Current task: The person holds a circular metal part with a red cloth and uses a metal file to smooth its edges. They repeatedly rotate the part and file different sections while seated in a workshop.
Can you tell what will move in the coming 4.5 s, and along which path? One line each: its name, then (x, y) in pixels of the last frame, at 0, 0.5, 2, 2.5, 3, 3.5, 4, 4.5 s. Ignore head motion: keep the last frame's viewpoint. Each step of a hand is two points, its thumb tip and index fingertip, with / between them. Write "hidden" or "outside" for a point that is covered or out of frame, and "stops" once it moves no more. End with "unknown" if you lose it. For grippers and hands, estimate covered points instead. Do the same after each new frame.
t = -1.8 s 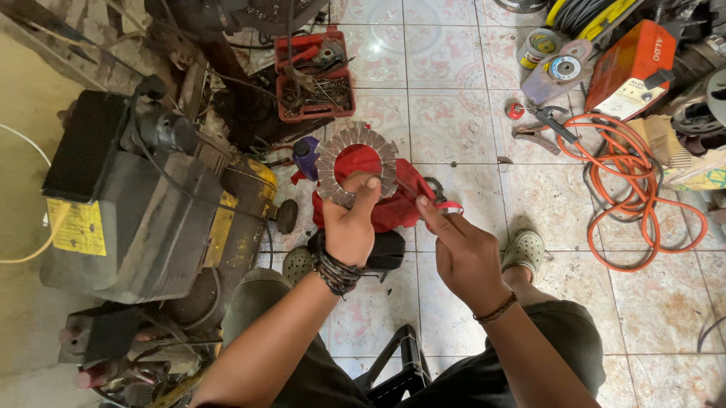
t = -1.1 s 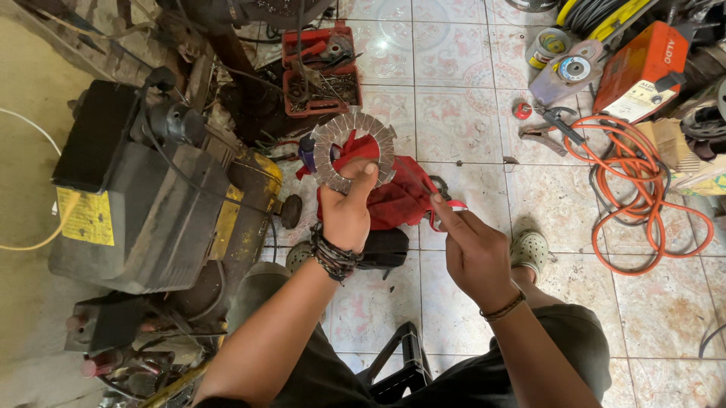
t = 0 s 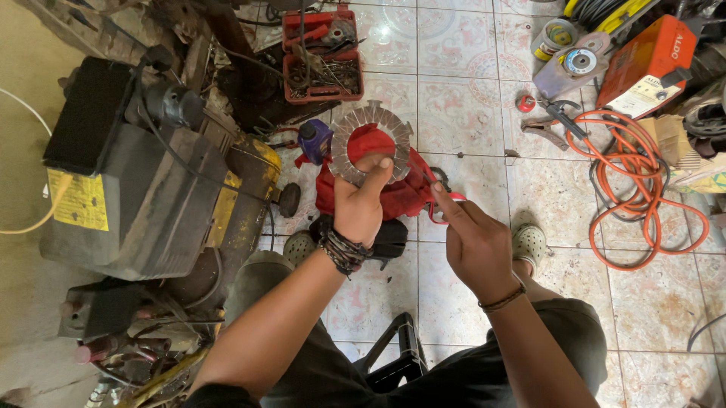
ring-shaped metal clutch plate: (370, 146) (378, 157) (355, 131) (383, 151) (395, 161) (348, 129) (364, 136) (373, 143)
thin hacksaw blade (file): (433, 184) (426, 176) (431, 184) (428, 175) (429, 169) (437, 184) (435, 183) (431, 183)
left hand: (389, 162)/(389, 168) (398, 171)/(398, 182) (373, 149)/(369, 163) (399, 166)/(400, 175) (416, 172)/(416, 180) (362, 148)/(364, 154) (380, 152)/(381, 156) (392, 157)/(395, 164)

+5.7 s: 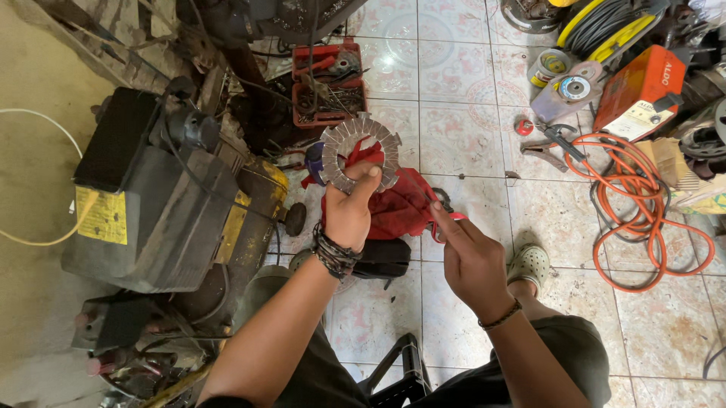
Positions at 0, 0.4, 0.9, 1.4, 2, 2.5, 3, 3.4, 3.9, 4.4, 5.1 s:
ring-shaped metal clutch plate: (360, 155) (387, 171) (327, 140) (371, 161) (404, 187) (333, 145) (363, 155) (365, 158) (381, 173) (410, 193) (438, 182)
thin hacksaw blade (file): (433, 199) (430, 194) (433, 205) (435, 204) (434, 197) (443, 201) (433, 203) (432, 205) (429, 198) (477, 201) (496, 211)
left hand: (375, 171)/(376, 179) (404, 187)/(405, 194) (343, 163)/(346, 168) (388, 175)/(389, 182) (422, 195)/(423, 208) (341, 184)/(347, 194) (376, 174)/(378, 183) (381, 174)/(382, 182) (401, 188)/(398, 195) (416, 211)/(416, 214) (424, 210)/(424, 220)
right hand: (456, 236)/(433, 206) (454, 231)/(429, 198) (461, 239)/(435, 209) (455, 240)/(437, 210) (457, 230)/(433, 201) (470, 236)/(447, 205) (455, 238)/(437, 208) (455, 238)/(435, 209) (451, 231)/(430, 201) (467, 223)/(488, 184) (493, 215)/(515, 179)

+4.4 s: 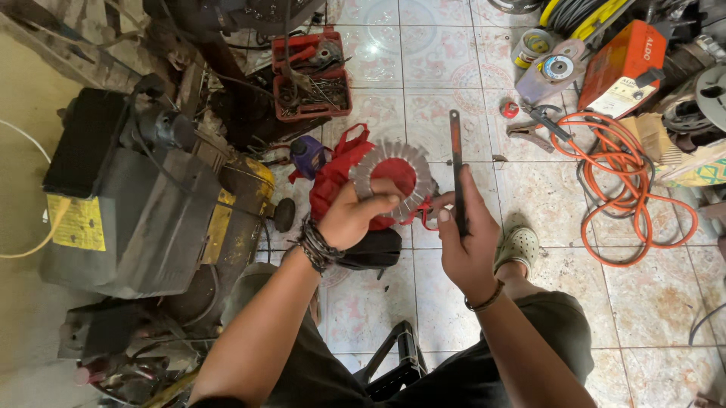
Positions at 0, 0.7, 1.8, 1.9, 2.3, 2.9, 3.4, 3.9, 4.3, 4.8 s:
ring-shaped metal clutch plate: (391, 181) (421, 169) (382, 153) (378, 148) (337, 126) (356, 131) (336, 129) (364, 141) (375, 151) (396, 147)
thin hacksaw blade (file): (458, 187) (479, 196) (417, 196) (421, 196) (444, 192) (417, 189) (404, 189) (445, 194) (449, 191) (463, 193)
left hand: (399, 199)/(399, 202) (409, 198)/(409, 208) (375, 181)/(380, 190) (372, 179)/(377, 187) (358, 171)/(364, 178) (366, 171)/(374, 183) (354, 161)/(362, 162) (370, 167)/(372, 171) (384, 169)/(379, 187) (400, 172)/(398, 173)
right hand: (450, 210)/(468, 169) (476, 200)/(496, 163) (445, 229)/(418, 200) (452, 228)/(424, 200) (473, 224)/(447, 196) (438, 226)/(419, 193) (427, 223)/(405, 191) (441, 211)/(452, 169) (445, 206)/(457, 168) (463, 196)/(470, 168)

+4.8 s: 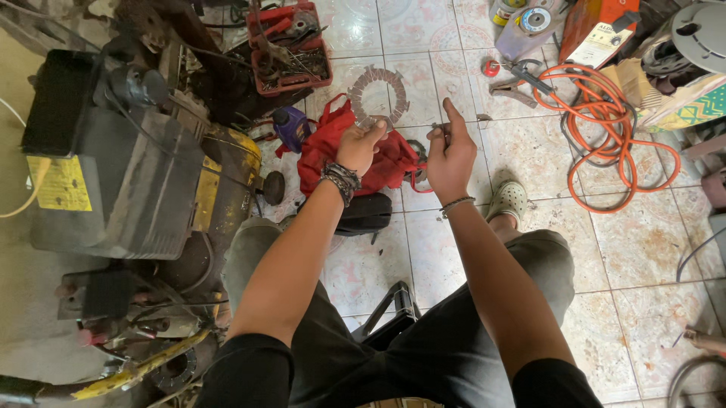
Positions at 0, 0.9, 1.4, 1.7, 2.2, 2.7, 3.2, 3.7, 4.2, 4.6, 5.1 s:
ring-shaped metal clutch plate: (378, 99) (381, 104) (382, 103) (379, 105) (402, 124) (392, 130) (393, 132) (393, 132) (393, 133) (384, 139) (366, 145)
thin hacksaw blade (file): (444, 128) (430, 123) (431, 116) (416, 131) (442, 139) (435, 140) (435, 142) (435, 142) (435, 143) (425, 146) (405, 149)
left hand: (383, 124)/(382, 126) (382, 131)/(381, 133) (380, 134)/(379, 134) (379, 130)/(379, 132) (381, 126)/(385, 141) (357, 116)/(375, 155) (360, 120)/(377, 157) (361, 122)/(378, 157) (360, 122)/(376, 158) (353, 132)/(366, 161) (320, 136)/(330, 147)
right hand: (444, 132)/(448, 101) (428, 137)/(430, 113) (436, 128)/(429, 114) (421, 139)/(414, 131) (429, 127)/(425, 136) (420, 133)/(418, 141) (420, 133)/(418, 140) (420, 134)/(415, 140) (419, 136)/(414, 142) (410, 140)/(408, 146) (393, 145)/(392, 151)

